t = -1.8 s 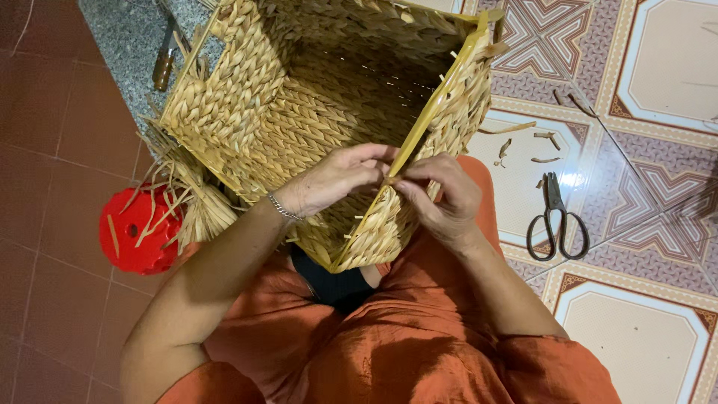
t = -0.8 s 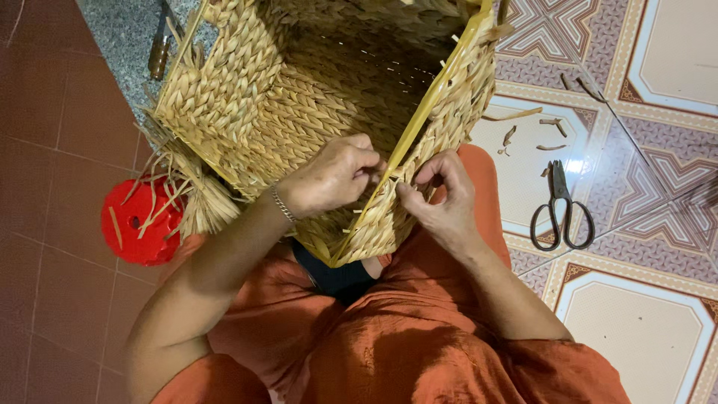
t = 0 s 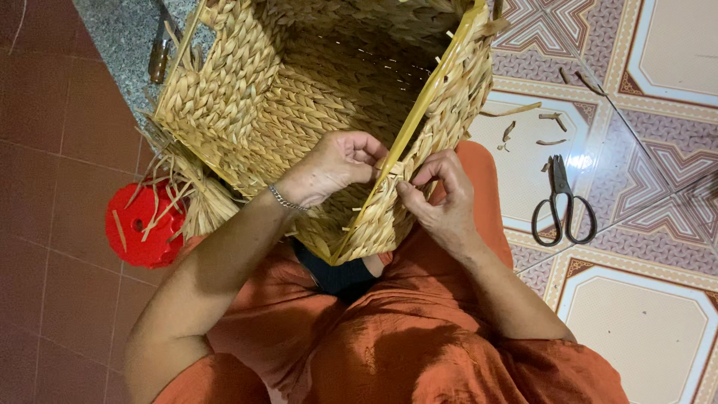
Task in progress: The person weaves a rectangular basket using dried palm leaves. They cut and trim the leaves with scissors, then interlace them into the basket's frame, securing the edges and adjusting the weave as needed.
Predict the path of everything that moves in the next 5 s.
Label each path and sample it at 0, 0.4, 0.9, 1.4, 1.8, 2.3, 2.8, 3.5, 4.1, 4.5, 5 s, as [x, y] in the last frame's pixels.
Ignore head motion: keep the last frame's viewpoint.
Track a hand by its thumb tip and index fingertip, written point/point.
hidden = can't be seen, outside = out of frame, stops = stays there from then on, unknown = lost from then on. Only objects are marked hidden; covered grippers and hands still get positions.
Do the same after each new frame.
short dried leaf strip: [387, 172] [388, 173] [389, 173] [391, 175] [393, 175] [400, 193] [394, 180] [387, 170] [382, 175] stops
left hand: [381, 175]/[388, 158] [384, 179]/[386, 172] [379, 175]/[391, 162] [381, 181]/[385, 167] [380, 176]/[390, 160] [377, 166]/[390, 177] [377, 169]/[392, 178] [378, 161]/[383, 163] [366, 173]/[379, 177] [369, 176]/[376, 179] [375, 181]/[381, 173]
right hand: [402, 184]/[420, 182] [400, 186]/[409, 182] [396, 190]/[405, 179] [395, 193]/[404, 183] [396, 190]/[406, 185] [420, 209]/[424, 207] [403, 196]/[400, 185] [404, 179]/[410, 164] [402, 203]/[396, 190] [403, 196]/[398, 188] [407, 197]/[400, 187]

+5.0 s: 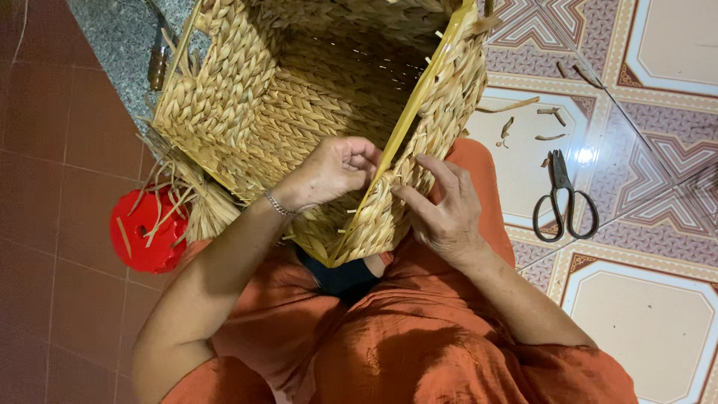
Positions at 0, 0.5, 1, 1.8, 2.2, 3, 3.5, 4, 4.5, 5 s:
rectangular woven basket: [324, 111] [325, 113] [327, 111] [327, 107] [329, 107] [327, 108] [328, 111] [344, 95] [338, 99] [343, 101]
short dried leaf strip: [379, 175] [381, 183] [382, 202] [383, 191] hidden hidden hidden hidden hidden hidden
thin brown dried leaf strip: hidden hidden hidden hidden hidden [485, 19] [485, 19] [501, 15] [521, 11] [631, 15]
left hand: [373, 180]/[379, 172] [371, 184]/[376, 189] [381, 209]/[382, 197] [381, 200]/[372, 202] [385, 158]/[403, 147] [405, 164]/[407, 121] [402, 170]/[422, 123] [391, 177]/[421, 126] [387, 176]/[412, 127] [517, 36]/outside
right hand: [406, 195]/[398, 186] [390, 192]/[404, 187] [389, 205]/[394, 201] [389, 210]/[384, 190] [425, 181]/[426, 152] [484, 113]/[484, 93] [475, 64]/[487, 38] outside outside outside

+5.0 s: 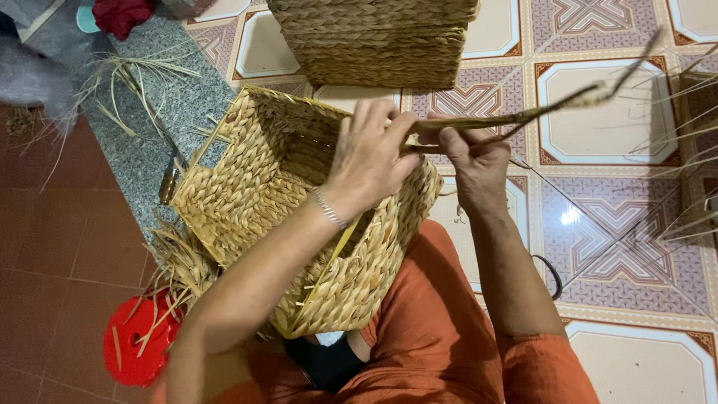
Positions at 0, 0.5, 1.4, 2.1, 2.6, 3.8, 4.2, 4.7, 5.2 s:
long pale dried leaf strip: [499, 119] [329, 102] [320, 68] [320, 79] [325, 61] [303, 64] [345, 98] [351, 101] [338, 97]
thin brown dried leaf strip: [477, 144] [500, 153] hidden hidden hidden hidden hidden hidden hidden
left hand: [418, 157]/[410, 123] [365, 111]/[373, 125] [291, 51]/[265, 28] [185, 53]/[109, 19] [336, 103]/[350, 93] [382, 134]/[365, 128] [308, 74]/[315, 64] [348, 112]/[357, 115] [366, 126]/[354, 109]
right hand: [445, 133]/[437, 117] [498, 130]/[454, 143] [411, 132]/[408, 113] [405, 133]/[404, 132] [408, 131]/[403, 124] [414, 125]/[414, 124] [414, 117]/[417, 103] [406, 151]/[412, 129] [411, 154]/[425, 121]

